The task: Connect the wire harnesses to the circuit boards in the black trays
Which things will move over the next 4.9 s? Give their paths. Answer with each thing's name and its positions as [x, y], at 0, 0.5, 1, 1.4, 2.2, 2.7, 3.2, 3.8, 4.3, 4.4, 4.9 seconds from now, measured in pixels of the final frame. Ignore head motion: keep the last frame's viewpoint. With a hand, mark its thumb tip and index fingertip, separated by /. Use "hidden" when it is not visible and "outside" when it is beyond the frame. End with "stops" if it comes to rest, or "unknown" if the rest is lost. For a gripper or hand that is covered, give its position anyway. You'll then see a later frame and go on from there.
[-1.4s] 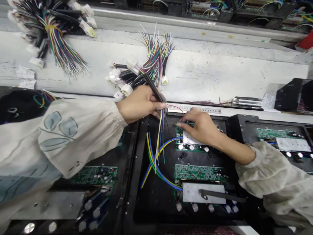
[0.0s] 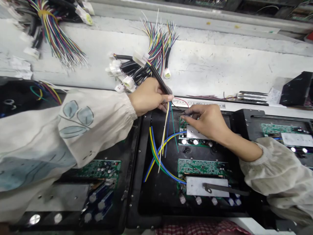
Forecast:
right hand: [183, 116]/[183, 116] [181, 117]/[181, 116] [182, 129]/[183, 126] [181, 121]/[182, 122] [183, 123]/[183, 124] [179, 130]/[181, 132] [183, 121]/[183, 121] stops

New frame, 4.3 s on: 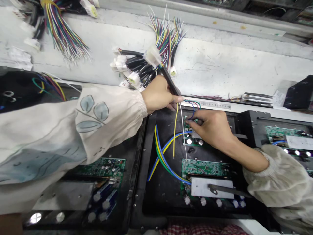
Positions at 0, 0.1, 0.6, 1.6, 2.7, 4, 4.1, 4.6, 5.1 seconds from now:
right hand: [189, 120]/[188, 121] [189, 121]/[188, 121] [189, 120]/[188, 121] [191, 119]/[188, 120] [193, 151]/[194, 152] [203, 115]/[204, 116] [202, 116]/[203, 116] [186, 136]/[188, 138] [188, 120]/[186, 119]

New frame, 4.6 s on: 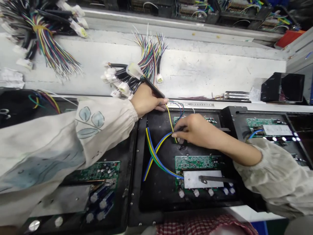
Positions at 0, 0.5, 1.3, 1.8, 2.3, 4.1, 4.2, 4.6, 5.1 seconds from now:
black-sleeved wire harness with white connector: [158, 93] [160, 97] [163, 117] [151, 119] stops
left hand: [169, 102]/[166, 98] [168, 106]/[165, 101] [162, 124]/[160, 128] [154, 79]/[153, 86] [163, 103]/[170, 101] [158, 75]/[160, 79] [157, 76]/[156, 84] [164, 83]/[157, 86] unknown
right hand: [175, 133]/[176, 136] [176, 119]/[175, 119] [172, 111]/[171, 108] [175, 120]/[181, 121] [173, 118]/[176, 120] [183, 121]/[190, 117] [204, 125]/[207, 123] [250, 153]/[247, 153] [227, 156]/[211, 146]

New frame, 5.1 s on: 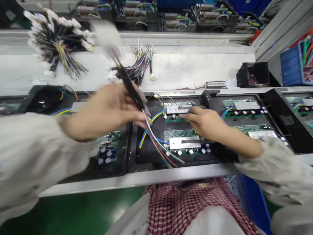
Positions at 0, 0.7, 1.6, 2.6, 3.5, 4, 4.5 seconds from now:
black-sleeved wire harness with white connector: hidden [147, 114] [139, 110] [142, 107] [143, 110] stops
right hand: [195, 118]/[186, 115] [162, 136]/[166, 138] [177, 128]/[177, 127] [174, 138]/[175, 138] [164, 135]/[166, 135] [165, 138]/[168, 136] [164, 133]/[164, 133]

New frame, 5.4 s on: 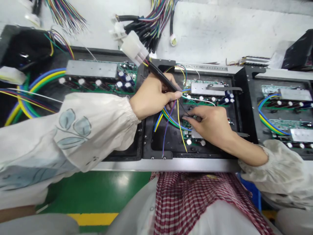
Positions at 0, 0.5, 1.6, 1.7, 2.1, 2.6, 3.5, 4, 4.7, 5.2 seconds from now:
right hand: [185, 117]/[184, 116] [184, 130]/[185, 133] [185, 131]/[186, 131] [184, 134]/[185, 135] [186, 120]/[186, 119] [187, 126]/[187, 125] [190, 119]/[193, 121] [190, 121]/[193, 123] [188, 122]/[187, 124] [188, 118]/[188, 118]

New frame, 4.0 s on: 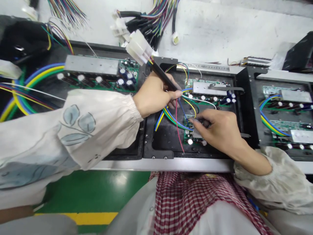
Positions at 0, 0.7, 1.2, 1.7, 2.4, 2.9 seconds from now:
black-sleeved wire harness with white connector: [171, 85] [171, 85] [172, 87] [171, 86] [170, 84] [173, 128]
left hand: [180, 95]/[180, 92] [181, 94]/[180, 93] [181, 96]/[180, 95] [181, 96]/[180, 94] [180, 94]/[179, 93] [171, 122]/[165, 123]
right hand: [192, 120]/[195, 122] [190, 122]/[190, 123] [190, 117]/[190, 117] [191, 118]/[190, 118] [187, 134]/[188, 133] [188, 121]/[187, 119]

